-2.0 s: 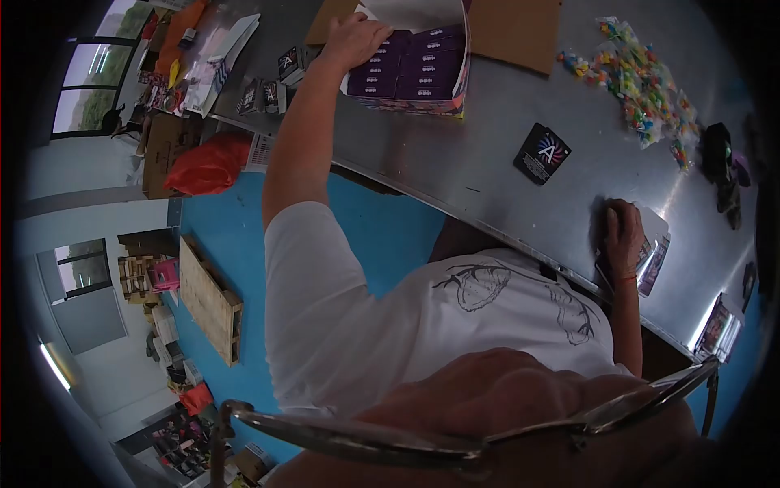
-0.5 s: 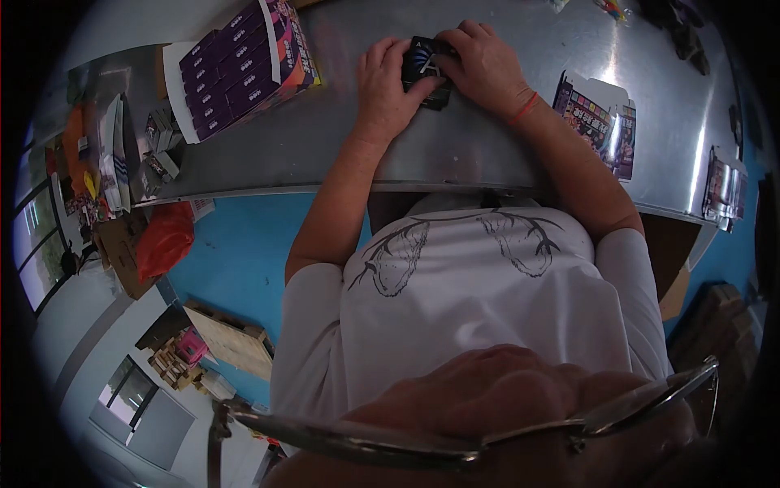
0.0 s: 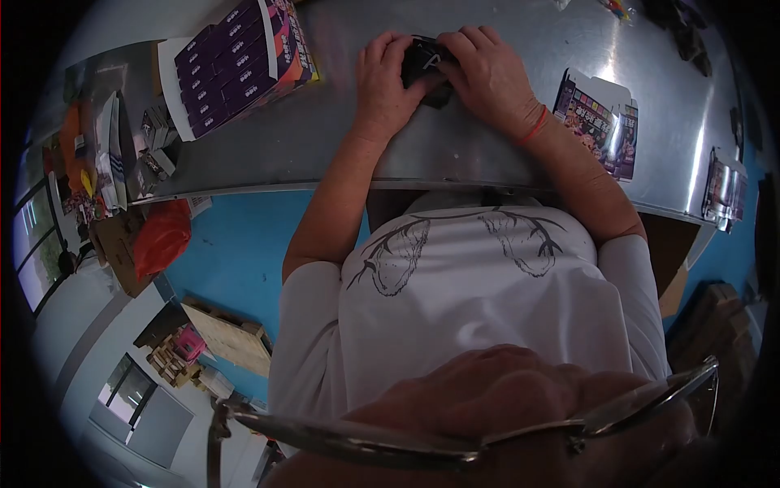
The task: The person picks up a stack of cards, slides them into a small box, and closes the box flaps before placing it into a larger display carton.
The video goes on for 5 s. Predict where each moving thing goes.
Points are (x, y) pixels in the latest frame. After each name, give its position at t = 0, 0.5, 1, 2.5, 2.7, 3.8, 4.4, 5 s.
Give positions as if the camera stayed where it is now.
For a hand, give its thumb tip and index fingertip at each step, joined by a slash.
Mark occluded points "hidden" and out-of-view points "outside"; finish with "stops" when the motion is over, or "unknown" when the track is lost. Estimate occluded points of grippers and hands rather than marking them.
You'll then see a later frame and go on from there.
small stack of black cards: (424, 62) (425, 63) (420, 64) (420, 62) (420, 62) (549, 36) (583, 71) (586, 76)
small purple printed box: (590, 115) (590, 115) (590, 115) (590, 115) (590, 115) (590, 115) (571, 129) (551, 123)
left hand: (435, 76)/(410, 39) (433, 79)/(410, 53) (432, 76)/(407, 52) (434, 75)/(408, 54) (432, 76)/(408, 54) (515, 120)/(527, 92) (537, 134)/(556, 103) outside
right hand: (446, 62)/(444, 44) (454, 68)/(441, 44) (456, 89)/(434, 60) (452, 93)/(434, 58) (451, 94)/(432, 61) (574, 47)/(573, 50) (607, 82)/(600, 79) (615, 84)/(608, 84)

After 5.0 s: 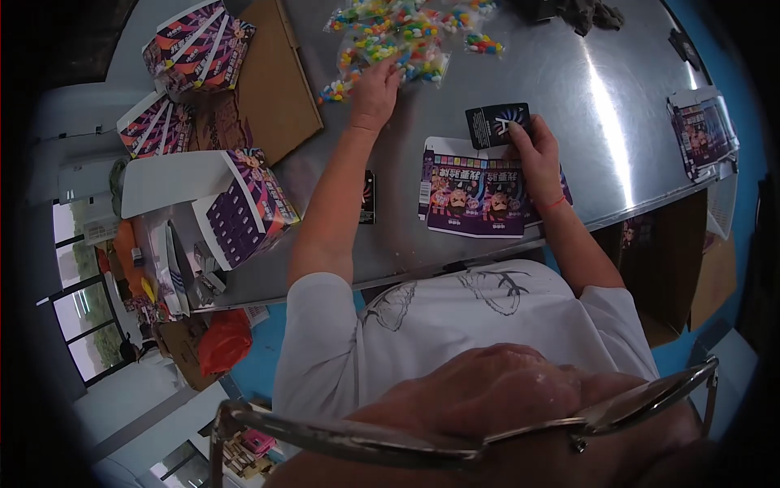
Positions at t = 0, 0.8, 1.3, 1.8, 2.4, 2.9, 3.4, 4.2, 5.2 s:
small stack of black cards: (497, 126) (445, 127) (475, 135) (471, 137) (464, 140) (463, 144) (445, 159) hidden hidden
small purple printed box: (469, 192) (469, 192) (465, 190) (455, 189) (454, 194) (455, 198) (451, 202) (433, 221) (420, 185)
left hand: (400, 74)/(392, 58) (431, 131)/(434, 110) (451, 190)/(441, 150) (448, 194)/(444, 150) (450, 199)/(442, 156) (451, 200)/(442, 160) (437, 181)/(436, 167) (437, 181)/(424, 180) (416, 179)/(417, 162)
right hand: (512, 123)/(510, 125) (454, 125)/(457, 107) (483, 132)/(489, 126) (476, 135)/(483, 132) (472, 139)/(479, 132) (471, 142)/(477, 134) (462, 154)/(462, 139) (437, 172)/(430, 161) (449, 163)/(446, 157)

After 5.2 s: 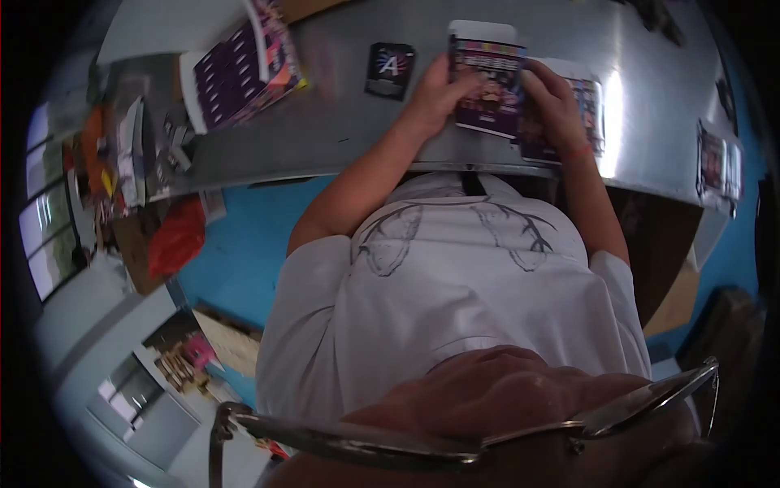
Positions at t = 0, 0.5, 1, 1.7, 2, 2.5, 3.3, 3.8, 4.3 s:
small purple printed box: (487, 83) (490, 40) (482, 61) (487, 70) (488, 72) (487, 73) (488, 81) (476, 81) (473, 85)
left hand: (484, 75)/(486, 60) (476, 61)/(472, 43) (478, 81)/(472, 61) (459, 47)/(460, 34) (462, 53)/(461, 45) (470, 67)/(471, 54) (472, 74)/(479, 60) (439, 54)/(449, 53) (440, 64)/(444, 58)
right hand: (522, 76)/(512, 71) (520, 56)/(524, 34) (512, 72)/(520, 62) (520, 57)/(513, 43) (521, 64)/(516, 51) (520, 75)/(513, 56) (513, 60)/(504, 61) (499, 70)/(501, 64) (506, 82)/(498, 74)

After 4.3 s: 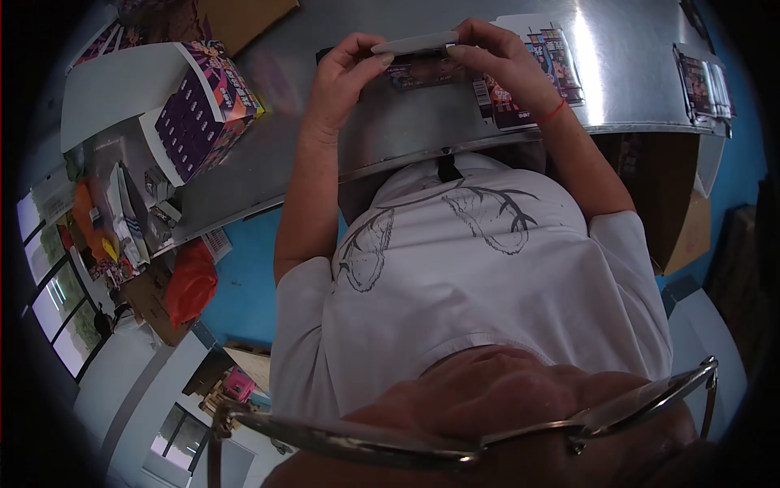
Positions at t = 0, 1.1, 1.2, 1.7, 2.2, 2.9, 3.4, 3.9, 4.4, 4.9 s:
small purple printed box: (420, 65) (418, 64) (420, 64) (291, 74) (166, 68) hidden hidden hidden hidden hidden
small stack of black cards: (330, 72) (330, 72) (330, 72) (330, 72) (330, 72) (352, 67) (360, 66) (356, 67) stops
left hand: (381, 53)/(384, 45) (398, 68)/(395, 56) (403, 70)/(393, 58) (279, 91)/(266, 63) (154, 79)/(142, 71) (345, 68)/(323, 43) (377, 84)/(335, 45) (379, 85)/(335, 47) (378, 87)/(335, 55) (377, 86)/(335, 56)
right hand: (454, 52)/(445, 46) (452, 61)/(439, 46) (452, 61)/(443, 49) (427, 58)/(400, 39) (431, 78)/(418, 71) (394, 43)/(389, 33) (376, 52)/(363, 35) (389, 71)/(361, 46) (390, 78)/(358, 50) (392, 82)/(355, 55)

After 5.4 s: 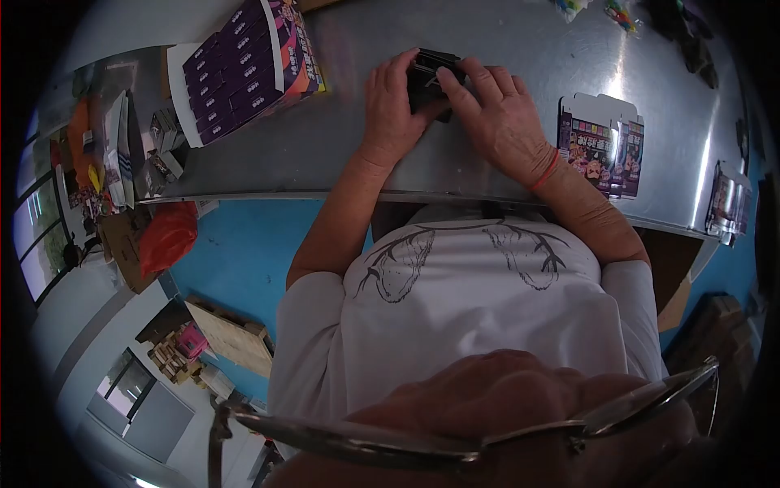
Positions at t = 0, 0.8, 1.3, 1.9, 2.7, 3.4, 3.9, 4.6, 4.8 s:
small stack of black cards: (429, 78) (500, 76) (595, 67) (611, 65) (616, 105) (603, 105) (580, 100) hidden hidden
small purple printed box: (594, 143) (594, 143) (594, 143) (594, 143) (588, 157) (571, 153) (555, 155) (545, 147) (545, 146)
left hand: (444, 101)/(416, 53) (438, 98)/(425, 68) outside outside (550, 153)/(561, 101) (537, 109)/(555, 99) (540, 107)/(547, 105) (535, 100)/(536, 95) (537, 97)/(539, 85)
right hand: (470, 108)/(446, 69) (501, 76)/(511, 66) (594, 70)/(587, 69) (607, 64)/(596, 56) (613, 103)/(613, 94) (600, 96)/(610, 83) (569, 85)/(570, 74) (544, 105)/(546, 94) (542, 104)/(546, 92)

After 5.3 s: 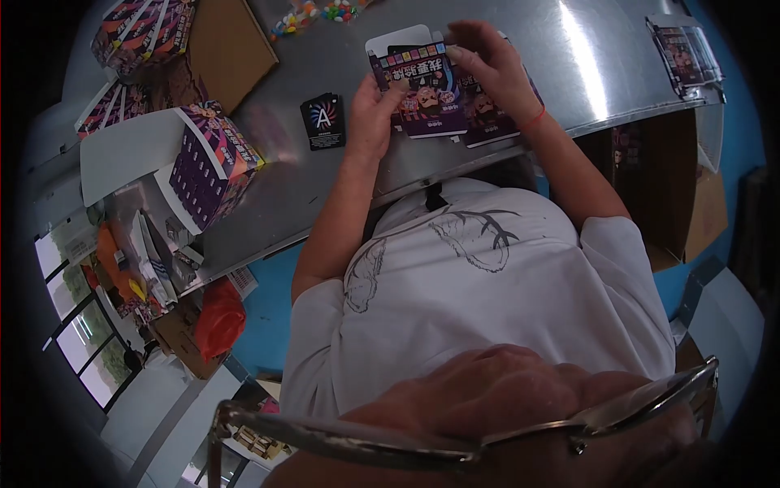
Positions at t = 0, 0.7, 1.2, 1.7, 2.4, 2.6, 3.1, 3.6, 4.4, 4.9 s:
small purple printed box: (419, 88) (399, 77) (400, 87) (399, 91) (399, 97) (400, 97) (400, 95) (402, 93) (398, 96) (397, 101)
left hand: (404, 78)/(401, 67) (394, 83)/(393, 70) (403, 103)/(398, 91) (358, 79)/(377, 72) (373, 87)/(370, 80) (375, 89)/(373, 81) (393, 95)/(384, 84) (402, 95)/(388, 79) (356, 91)/(366, 79) (366, 90)/(370, 83)
right hand: (449, 47)/(447, 23) (427, 68)/(429, 50) (434, 85)/(432, 64) (437, 79)/(428, 66) (433, 75)/(422, 65) (435, 79)/(423, 67) (440, 84)/(427, 72) (451, 59)/(446, 46) (419, 71)/(425, 61) (432, 83)/(424, 74)

